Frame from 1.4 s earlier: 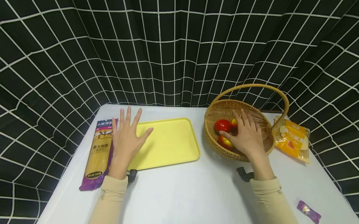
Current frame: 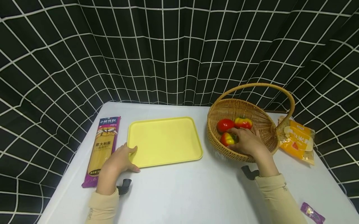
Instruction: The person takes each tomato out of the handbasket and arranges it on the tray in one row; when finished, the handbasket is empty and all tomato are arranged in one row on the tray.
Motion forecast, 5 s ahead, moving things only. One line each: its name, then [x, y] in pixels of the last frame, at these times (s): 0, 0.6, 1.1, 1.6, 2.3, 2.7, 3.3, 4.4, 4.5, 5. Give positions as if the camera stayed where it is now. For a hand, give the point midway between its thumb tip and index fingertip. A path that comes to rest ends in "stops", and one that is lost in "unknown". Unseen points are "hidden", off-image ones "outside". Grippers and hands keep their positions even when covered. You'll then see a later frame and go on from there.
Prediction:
yellow-red tomato with green stem: [228, 139] [226, 131] [202, 119] [163, 120] [143, 133] [138, 135] [135, 136] stops
right hand: [230, 140] [230, 130] [207, 119] [166, 120] [145, 133] [139, 135] [138, 136] [209, 116] [219, 116] [238, 121]

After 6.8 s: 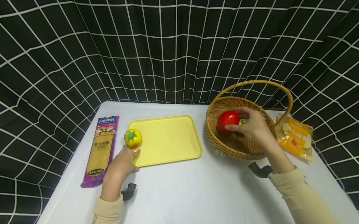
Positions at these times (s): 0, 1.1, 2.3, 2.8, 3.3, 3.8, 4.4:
red tomato: [229, 119] [172, 121] [151, 134] stops
right hand: [233, 118] [176, 120] [155, 132] [159, 130] [184, 120] [217, 115] [240, 114]

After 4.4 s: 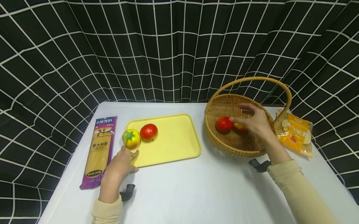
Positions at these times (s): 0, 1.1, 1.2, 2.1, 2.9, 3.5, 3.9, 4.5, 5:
yellow-red tomato with green stem: [241, 125] [241, 123] [242, 123] [239, 117] [218, 113] [182, 117] [171, 115] [167, 126] [166, 130]
right hand: [238, 111] [247, 122] [248, 122] [245, 116] [223, 113] [188, 117] [175, 116] [172, 125] [169, 128]

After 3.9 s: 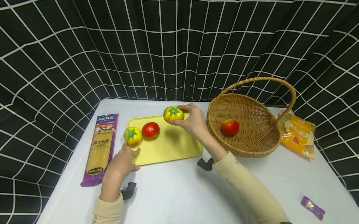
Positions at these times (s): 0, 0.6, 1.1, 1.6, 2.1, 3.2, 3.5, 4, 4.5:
yellow-red tomato with green stem: [174, 114] [170, 125] [168, 129] stops
right hand: [178, 115] [174, 124] [172, 127] [172, 128] [181, 121] [232, 111] [235, 113] [235, 120] [235, 126]

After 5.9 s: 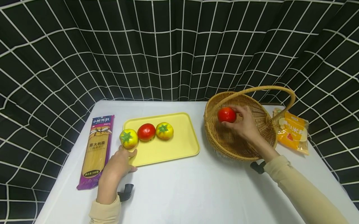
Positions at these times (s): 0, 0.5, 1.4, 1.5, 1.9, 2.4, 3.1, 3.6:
red tomato: [227, 115] [227, 113] [203, 114] [195, 115] [184, 117] [183, 125] [182, 129] [181, 127]
right hand: [229, 115] [231, 112] [207, 112] [200, 113] [186, 116] [187, 123] [185, 127] [185, 125]

